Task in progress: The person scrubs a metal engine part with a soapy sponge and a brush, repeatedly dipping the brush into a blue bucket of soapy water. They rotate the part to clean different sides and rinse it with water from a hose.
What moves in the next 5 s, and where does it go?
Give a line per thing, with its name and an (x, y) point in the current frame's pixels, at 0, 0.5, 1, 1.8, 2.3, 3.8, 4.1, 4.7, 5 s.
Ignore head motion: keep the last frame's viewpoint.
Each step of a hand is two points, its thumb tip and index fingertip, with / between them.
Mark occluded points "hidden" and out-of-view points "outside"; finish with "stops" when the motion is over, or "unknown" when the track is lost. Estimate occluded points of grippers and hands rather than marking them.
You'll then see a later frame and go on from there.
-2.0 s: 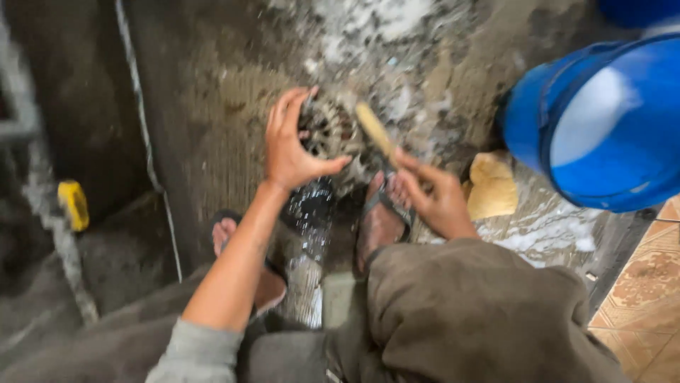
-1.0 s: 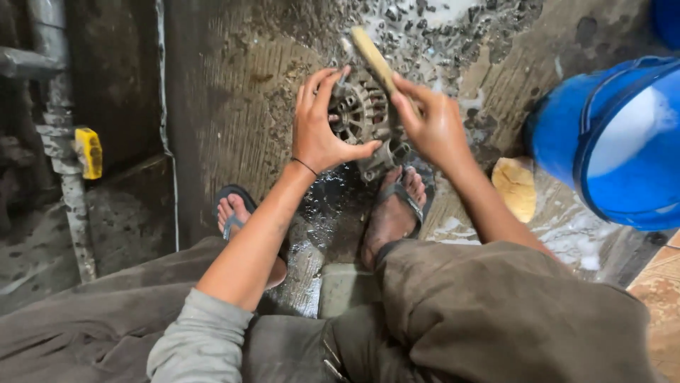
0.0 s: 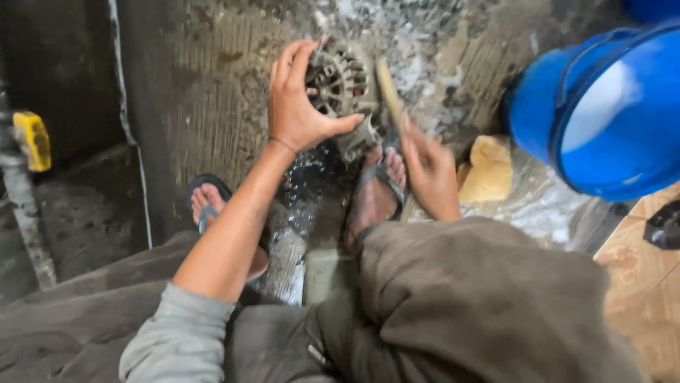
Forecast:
wooden-handled brush: (393, 103) (399, 142) (382, 78) (390, 85) (399, 131) (402, 130) (394, 93) (383, 86) (391, 134)
left hand: (364, 117)/(328, 47) (365, 109)/(325, 43) (367, 113)/(326, 46) (371, 109)/(327, 51) (370, 100)/(321, 37) (368, 98)/(322, 33) (368, 102)/(323, 39) (365, 118)/(327, 54) (361, 122)/(322, 59)
right hand: (406, 150)/(405, 130) (406, 161)/(407, 142) (400, 130)/(399, 109) (402, 137)/(402, 117) (412, 157)/(412, 137) (414, 152)/(411, 134) (406, 140)/(404, 123) (397, 131)/(396, 112) (398, 159)/(397, 137)

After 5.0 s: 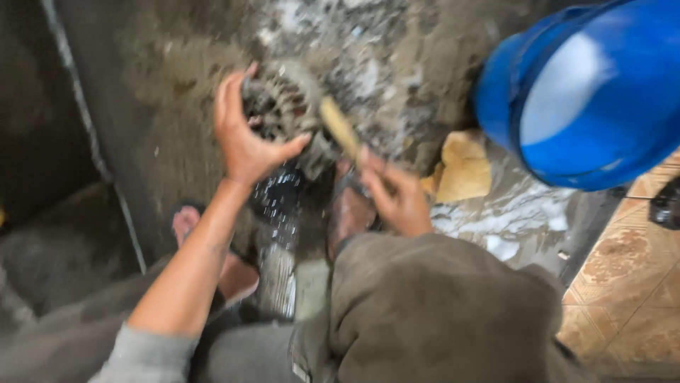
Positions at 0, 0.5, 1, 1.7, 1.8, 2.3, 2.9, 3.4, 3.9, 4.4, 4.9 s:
metal alternator: (285, 106) (286, 100) (287, 107) (283, 100) (281, 114) (280, 113) (282, 114) (275, 112) (277, 109) (303, 106) (328, 97)
wooden-handled brush: (346, 135) (339, 99) (326, 76) (335, 89) (301, 65) (272, 59) (297, 82) (303, 60) (345, 77) (373, 101) (643, 91)
left hand: (306, 130)/(253, 69) (307, 125)/(250, 63) (307, 126)/(250, 67) (306, 125)/(245, 64) (308, 126)/(248, 67) (305, 132)/(246, 72) (309, 138)/(244, 71) (307, 142)/(243, 79) (311, 150)/(268, 90) (318, 153)/(326, 91) (324, 158)/(365, 87)
right hand: (357, 161)/(353, 138) (355, 139)/(353, 117) (348, 120)/(346, 100) (349, 125)/(343, 105) (330, 95)/(327, 76) (312, 95)/(303, 73) (318, 111)/(309, 92) (321, 97)/(317, 81) (366, 117)/(357, 92) (382, 145)/(386, 121) (621, 139)/(645, 93)

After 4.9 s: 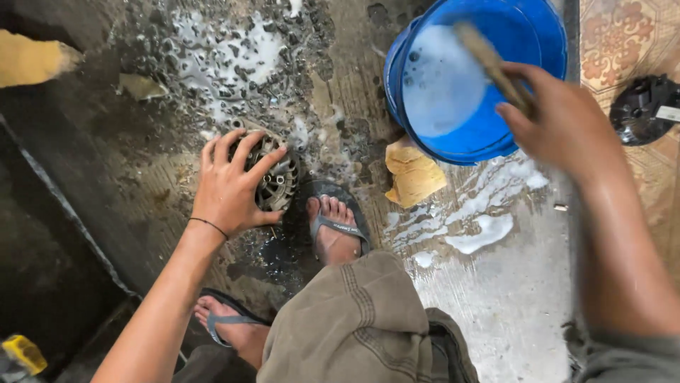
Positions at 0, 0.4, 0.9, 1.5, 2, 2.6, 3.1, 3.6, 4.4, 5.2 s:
metal alternator: (260, 170) (265, 156) (275, 156) (265, 154) (238, 156) (232, 156) (226, 163) (224, 163) (223, 160) (222, 166)
wooden-handled brush: (494, 69) (459, 84) (342, 154) (292, 161) (275, 144) (249, 125) (259, 152) (258, 139) (257, 133) (252, 139)
left hand: (280, 217)/(283, 152) (306, 175)/(255, 123) (296, 193)/(279, 136) (288, 169)/(250, 128) (256, 171)/(209, 127) (256, 177)/(206, 134) (251, 174)/(200, 135) (242, 176)/(194, 139) stops
right hand: (498, 113)/(500, 69) (474, 125)/(467, 86) (356, 195)/(352, 167) (317, 191)/(309, 169) (279, 157)/(269, 136) (282, 180)/(274, 162) (279, 169)/(267, 153) (277, 161)/(269, 150) (275, 157)/(268, 144) (277, 161)/(264, 143)

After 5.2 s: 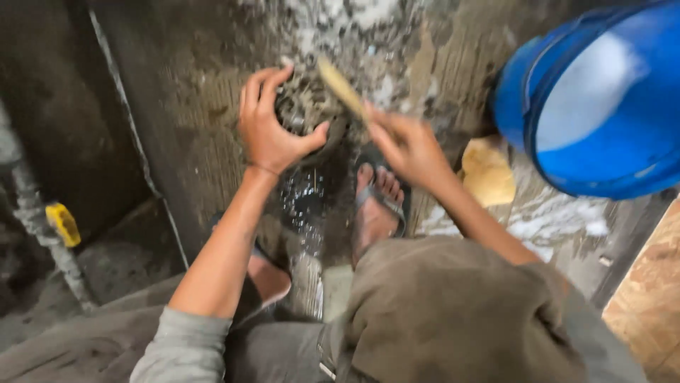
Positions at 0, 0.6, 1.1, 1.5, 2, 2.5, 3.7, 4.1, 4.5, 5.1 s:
wooden-handled brush: (347, 94) (337, 49) (335, 88) (334, 89) (328, 70) (343, 83) (355, 105) (352, 98) (343, 88) (321, 62)
left hand: (323, 125)/(292, 75) (328, 127)/(299, 79) (323, 121)/(290, 69) (321, 121)/(288, 69) (331, 126)/(296, 70) (326, 122)/(297, 66) (329, 119)/(297, 60) (324, 109)/(299, 57) (319, 112)/(292, 63) (320, 112)/(292, 61)
right hand: (366, 127)/(357, 102) (356, 104)/(351, 84) (357, 110)/(350, 84) (354, 113)/(346, 89) (343, 97)/(335, 77) (372, 103)/(361, 81) (361, 115)/(358, 96) (362, 124)/(359, 99) (356, 119)/(352, 95) (344, 94)/(341, 73)

